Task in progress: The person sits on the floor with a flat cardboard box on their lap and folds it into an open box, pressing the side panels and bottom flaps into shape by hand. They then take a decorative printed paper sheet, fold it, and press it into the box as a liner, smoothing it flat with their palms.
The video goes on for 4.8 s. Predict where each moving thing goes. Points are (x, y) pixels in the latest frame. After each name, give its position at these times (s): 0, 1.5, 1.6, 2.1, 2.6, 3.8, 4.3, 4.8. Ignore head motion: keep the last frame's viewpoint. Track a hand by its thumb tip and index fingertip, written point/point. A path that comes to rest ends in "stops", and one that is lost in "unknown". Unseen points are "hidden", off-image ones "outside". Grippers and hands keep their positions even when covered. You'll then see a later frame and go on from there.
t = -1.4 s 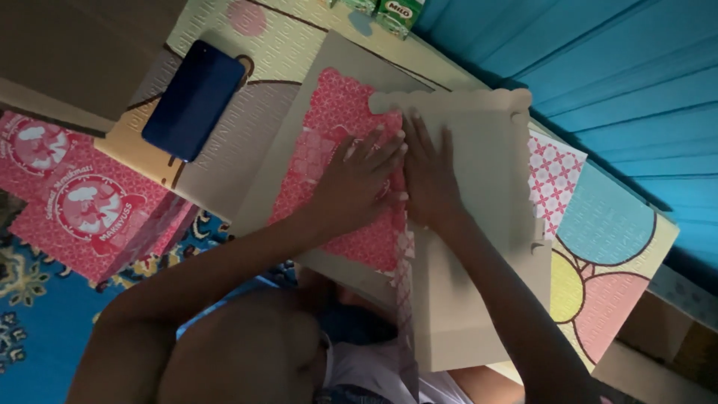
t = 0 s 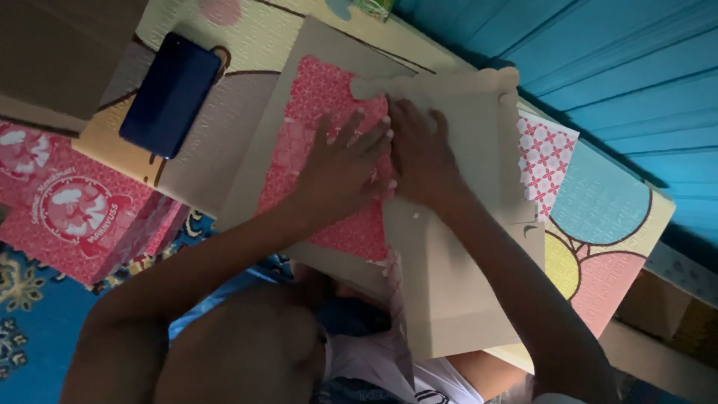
left hand: (397, 182)/(388, 134) (386, 179)/(383, 135) (395, 180)/(393, 131) (390, 180)/(394, 132) (380, 147)/(382, 126) (355, 86)/(350, 65) (385, 104)/(400, 132) (374, 102)/(393, 131)
right hand: (388, 160)/(379, 118) (397, 186)/(389, 137) (397, 183)/(392, 145) (396, 188)/(389, 147) (394, 155)/(393, 142) (399, 141)/(405, 138) (403, 141)/(396, 156) (406, 140)/(395, 155)

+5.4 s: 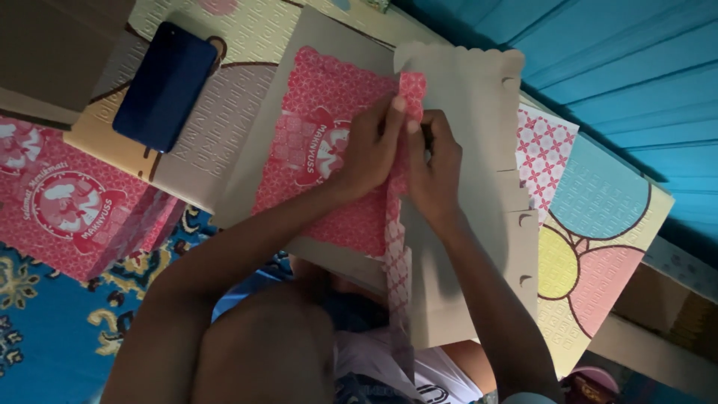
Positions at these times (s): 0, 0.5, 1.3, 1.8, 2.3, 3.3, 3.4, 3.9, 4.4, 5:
cardboard box blank with pink printed outside: (462, 202) (462, 200) (458, 199) (458, 199) (460, 199) (552, 235) (555, 246) (541, 261) (536, 259) (535, 260)
left hand: (398, 97)/(413, 121) (401, 101)/(414, 124) (402, 118)/(411, 148) (402, 131)/(405, 160) (401, 150)/(404, 173) (439, 283)/(469, 267) (441, 297)/(466, 283) (463, 282)/(463, 279) (462, 288)/(460, 284) (460, 281)/(454, 278)
right hand: (421, 118)/(407, 132) (410, 117)/(406, 114) (423, 110)/(420, 104) (426, 104)/(424, 98) (428, 99)/(426, 94) (481, 283)/(474, 272) (492, 292)/(485, 283) (480, 310)/(502, 302) (441, 321)/(479, 303) (441, 321)/(477, 298)

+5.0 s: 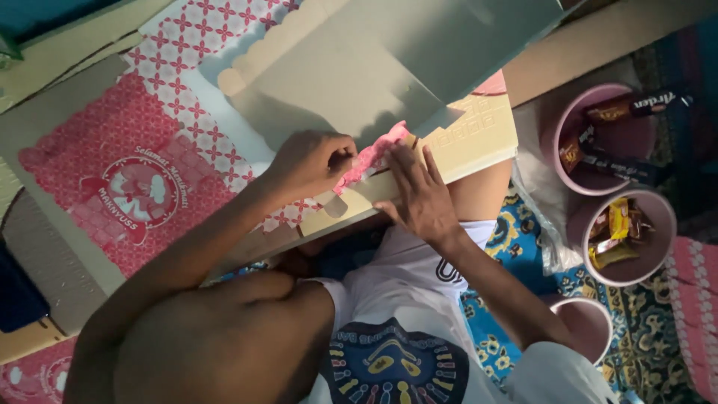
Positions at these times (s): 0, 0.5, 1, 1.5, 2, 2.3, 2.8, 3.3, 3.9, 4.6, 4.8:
cardboard box blank with pink printed outside: (398, 62) (394, 55) (394, 55) (395, 54) (392, 52) (392, 50) (393, 51) (394, 45) (394, 48) stops
right hand: (370, 205)/(387, 153) (365, 208)/(374, 160) (357, 215)/(366, 171) (348, 220)/(355, 176) (337, 229)/(344, 184) (334, 231)/(339, 188) (347, 218)/(350, 175) (366, 205)/(371, 163) (383, 183)/(391, 143) (372, 189)/(380, 155) (371, 191)/(375, 159)

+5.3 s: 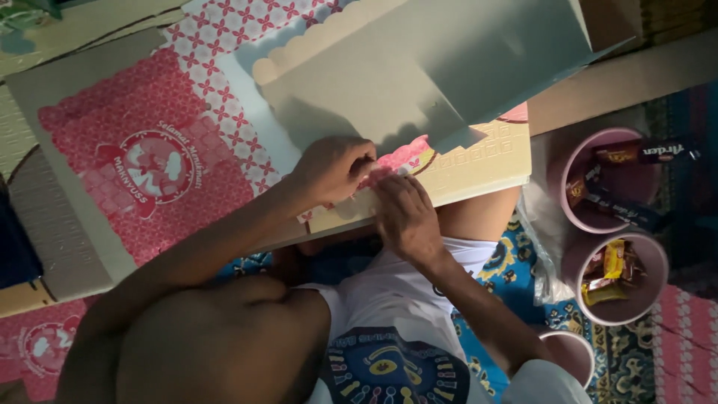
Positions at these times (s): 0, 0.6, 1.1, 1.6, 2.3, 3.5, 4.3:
cardboard box blank with pink printed outside: (421, 70) (424, 70) (427, 71) (425, 66) (425, 66) (427, 59) (322, 168)
left hand: (369, 168)/(366, 165) (376, 152)/(364, 162) (378, 157)/(395, 110) (379, 155)/(394, 111) (368, 158)/(397, 108) (379, 137)/(380, 113) (160, 134)/(153, 97)
right hand: (373, 210)/(372, 184) (380, 213)/(385, 181) (364, 238)/(390, 191) (361, 241)/(391, 190) (352, 211)/(377, 156) (406, 182)/(413, 155) (242, 160)/(226, 138)

